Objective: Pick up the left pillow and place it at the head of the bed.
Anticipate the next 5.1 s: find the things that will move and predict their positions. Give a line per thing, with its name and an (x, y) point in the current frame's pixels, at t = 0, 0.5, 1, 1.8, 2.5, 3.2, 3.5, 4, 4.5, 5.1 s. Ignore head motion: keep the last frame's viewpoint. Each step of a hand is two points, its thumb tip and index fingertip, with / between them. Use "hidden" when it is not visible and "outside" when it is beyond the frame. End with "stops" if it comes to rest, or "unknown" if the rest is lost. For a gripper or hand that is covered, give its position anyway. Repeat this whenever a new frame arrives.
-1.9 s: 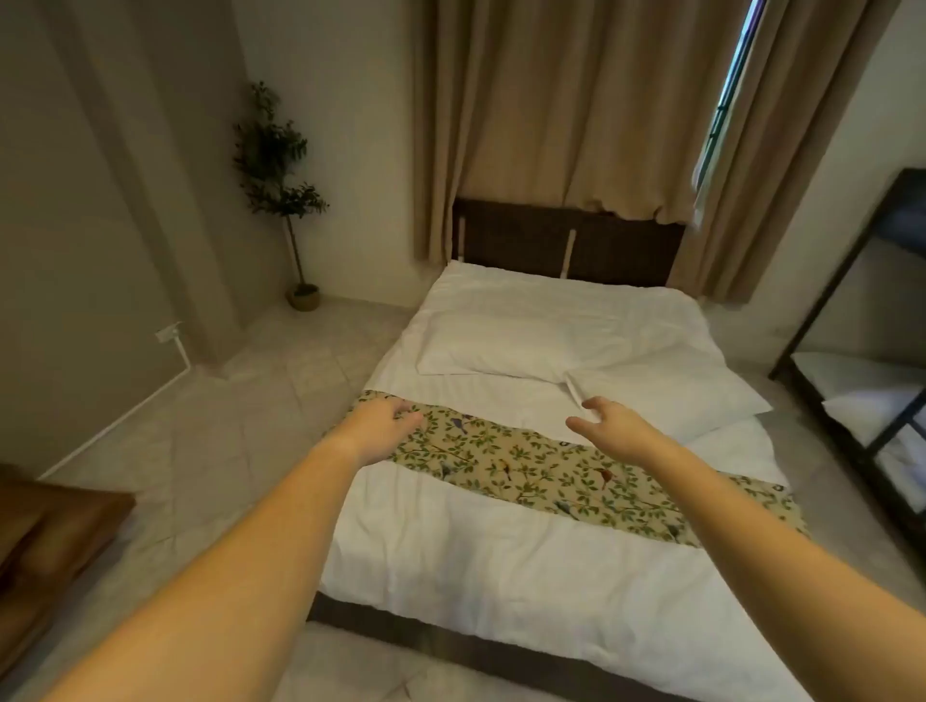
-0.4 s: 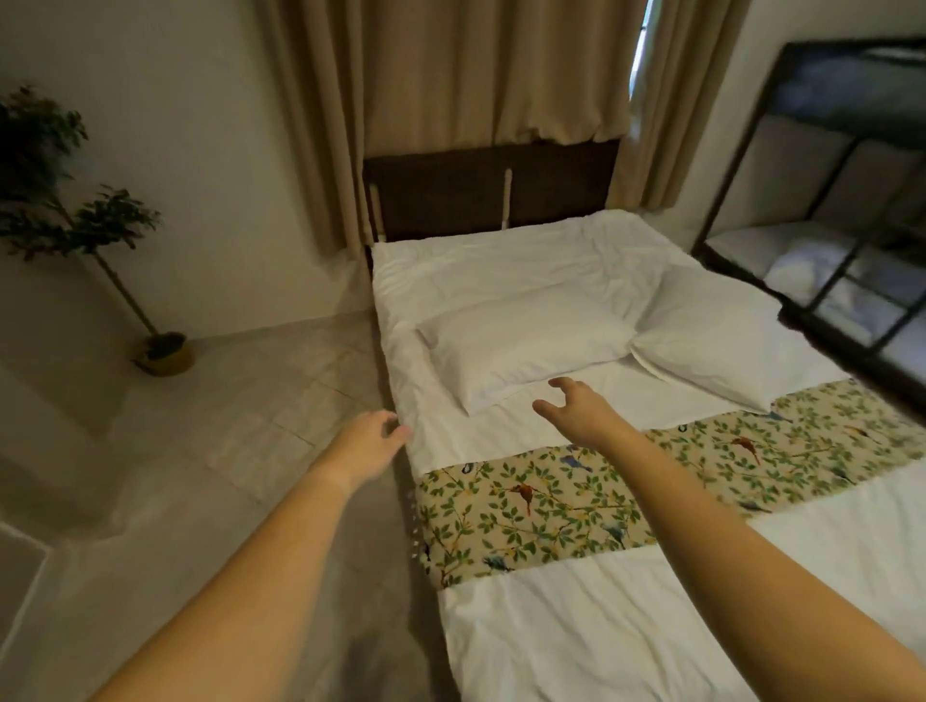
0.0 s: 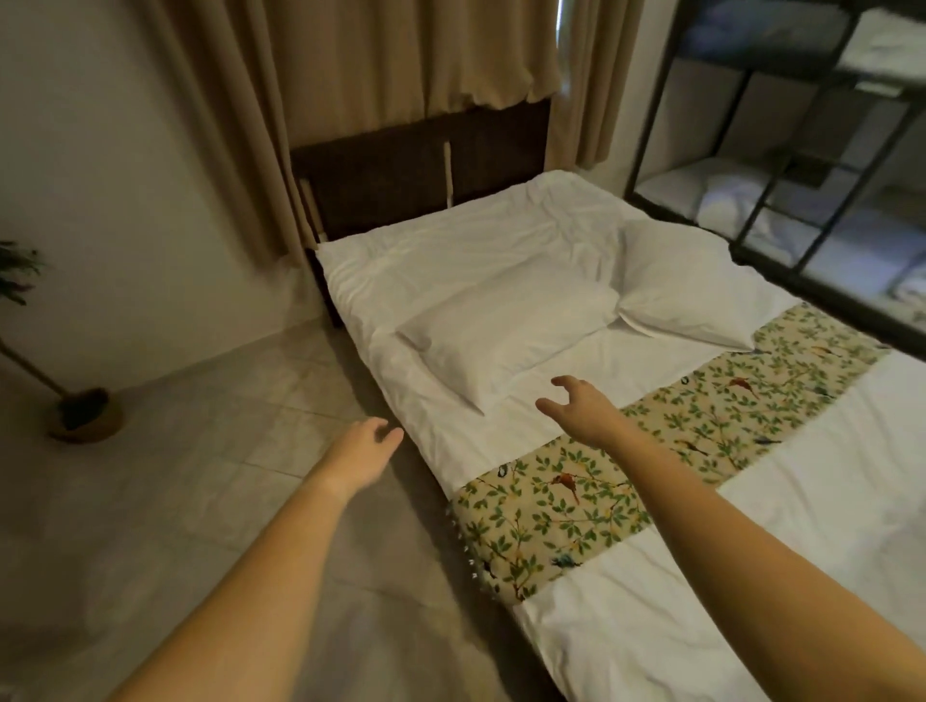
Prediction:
white pillow: (509, 323) (509, 323) (509, 323) (509, 323) (503, 320) (504, 322) (502, 304) (450, 262) (380, 222) (375, 199)
left hand: (401, 428)/(387, 426) (407, 331)/(396, 336) (423, 287)/(420, 301) (443, 302)/(434, 315) (444, 309)/(426, 321) (444, 312)/(438, 339) (437, 300)/(428, 319) (382, 247)/(373, 254) (316, 205)/(306, 219) (325, 196)/(316, 208)
right hand: (537, 399)/(556, 380) (511, 300)/(531, 296) (513, 262)/(533, 263) (540, 269)/(557, 270) (555, 273)/(570, 278) (562, 280)/(569, 291) (562, 262)/(564, 271) (530, 236)/(529, 250) (455, 207)/(452, 222) (443, 184)/(442, 194)

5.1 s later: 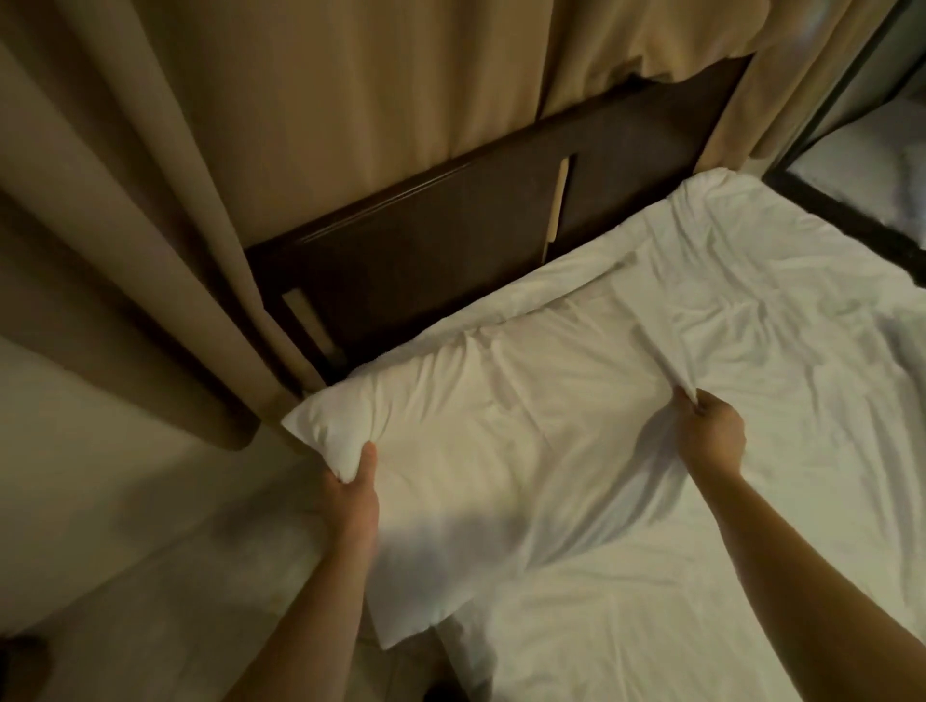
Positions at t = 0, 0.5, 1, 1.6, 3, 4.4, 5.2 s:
white pillow: (506, 439) (473, 344) (460, 343) (459, 360) stops
left hand: (375, 443)/(349, 447) (372, 350)/(357, 361) (365, 347)/(347, 367) (394, 332)/(374, 322) (404, 327)/(385, 319) (406, 357)/(390, 340) (433, 353)/(418, 340)
right hand: (684, 394)/(677, 418) (605, 291)/(603, 314) (567, 272)/(568, 292) (520, 297)/(536, 282) (531, 271)/(548, 263) (522, 306)/(535, 292) (535, 318)/(556, 301)

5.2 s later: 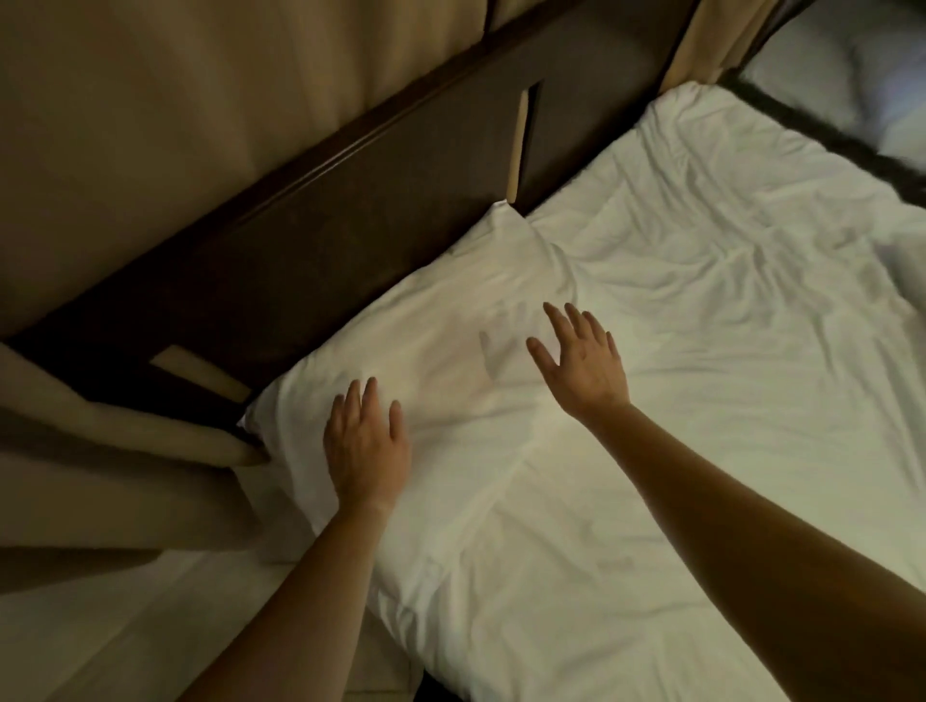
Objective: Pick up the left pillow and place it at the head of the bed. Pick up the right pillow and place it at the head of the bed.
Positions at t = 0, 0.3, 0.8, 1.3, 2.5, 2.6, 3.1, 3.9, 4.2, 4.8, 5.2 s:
left hand: (396, 408)/(370, 387) (457, 442)/(422, 398) (631, 701)/(565, 558) outside unknown
right hand: (532, 339)/(552, 306) (607, 394)/(628, 341) outside/(872, 564) outside unknown

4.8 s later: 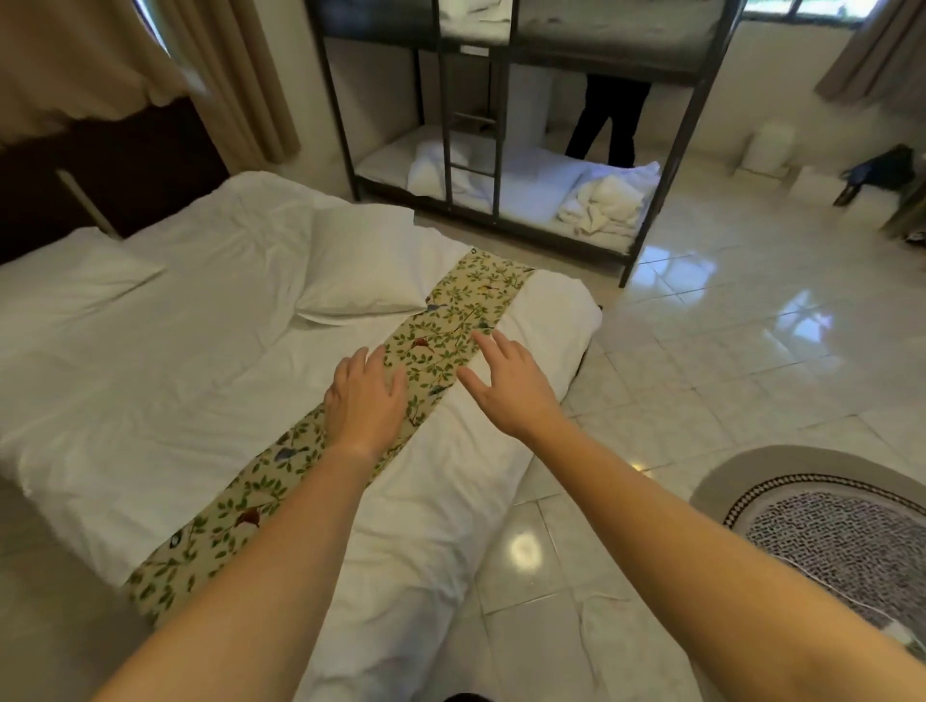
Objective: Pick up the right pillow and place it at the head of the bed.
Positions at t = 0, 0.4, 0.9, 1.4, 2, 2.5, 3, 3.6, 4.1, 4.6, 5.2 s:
left hand: (399, 367)/(379, 350) (454, 278)/(432, 269) (494, 199)/(476, 196) (544, 164)/(522, 167) (537, 132)/(517, 138) (517, 123)/(498, 130) (508, 117)/(492, 128) (439, 135)/(426, 147) (393, 169)/(385, 184) (364, 223)/(361, 241) (350, 267)/(353, 288)
right hand: (462, 365)/(478, 330) (508, 283)/(518, 259) (541, 197)/(547, 184) (582, 158)/(577, 147) (574, 123)/(564, 118) (544, 111)/(529, 109) (521, 99)/(503, 98) (449, 116)/(432, 115) (393, 147)/(379, 151) (361, 187)/(351, 190) (350, 207)/(350, 207)

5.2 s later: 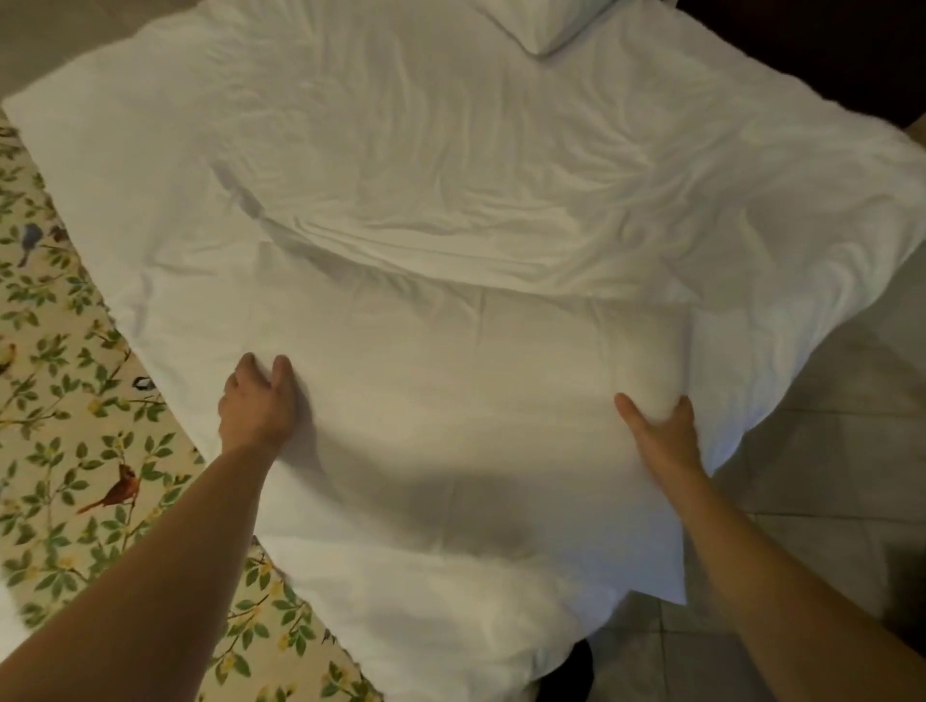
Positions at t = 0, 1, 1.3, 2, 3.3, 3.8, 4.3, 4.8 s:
white pillow: (466, 417) (614, 369) (738, 318) (835, 134) (790, 66) (768, 83) (771, 82) (778, 76)
left hand: (280, 357)/(250, 361) (343, 282)/(357, 329) (546, 186)/(523, 242) outside/(685, 44) outside (696, 31)/(641, 79) (703, 38)/(657, 45) outside
right hand: (618, 392)/(680, 400) outside outside outside (923, 68)/outside (914, 74)/outside (907, 109)/outside (851, 10)/outside

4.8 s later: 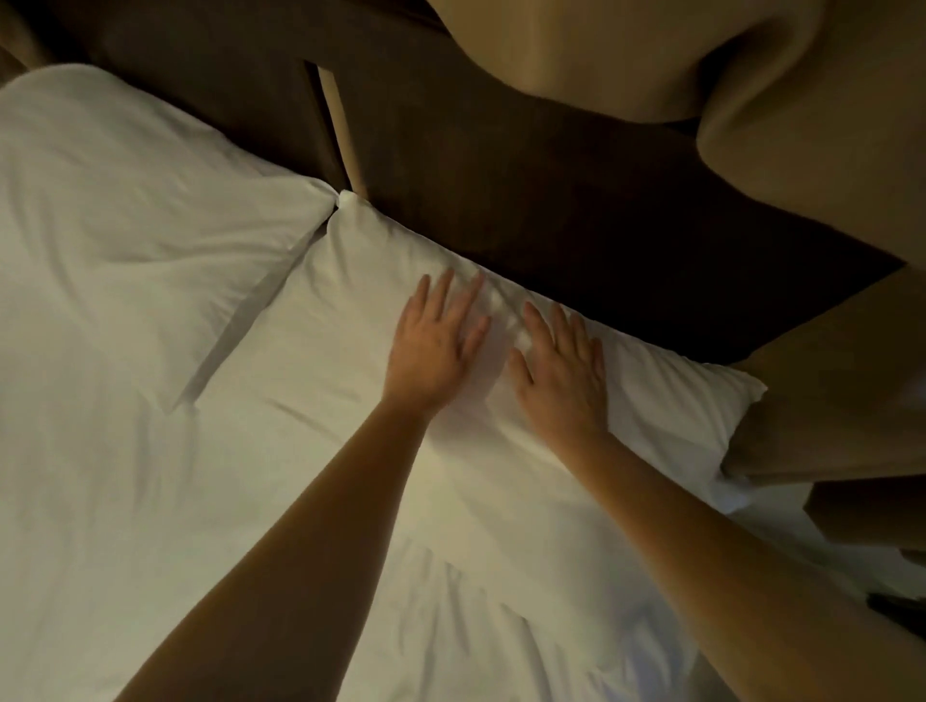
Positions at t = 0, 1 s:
left hand: (483, 320)/(476, 280) (454, 342)/(445, 304)
right hand: (518, 353)/(534, 310) (533, 373)/(544, 337)

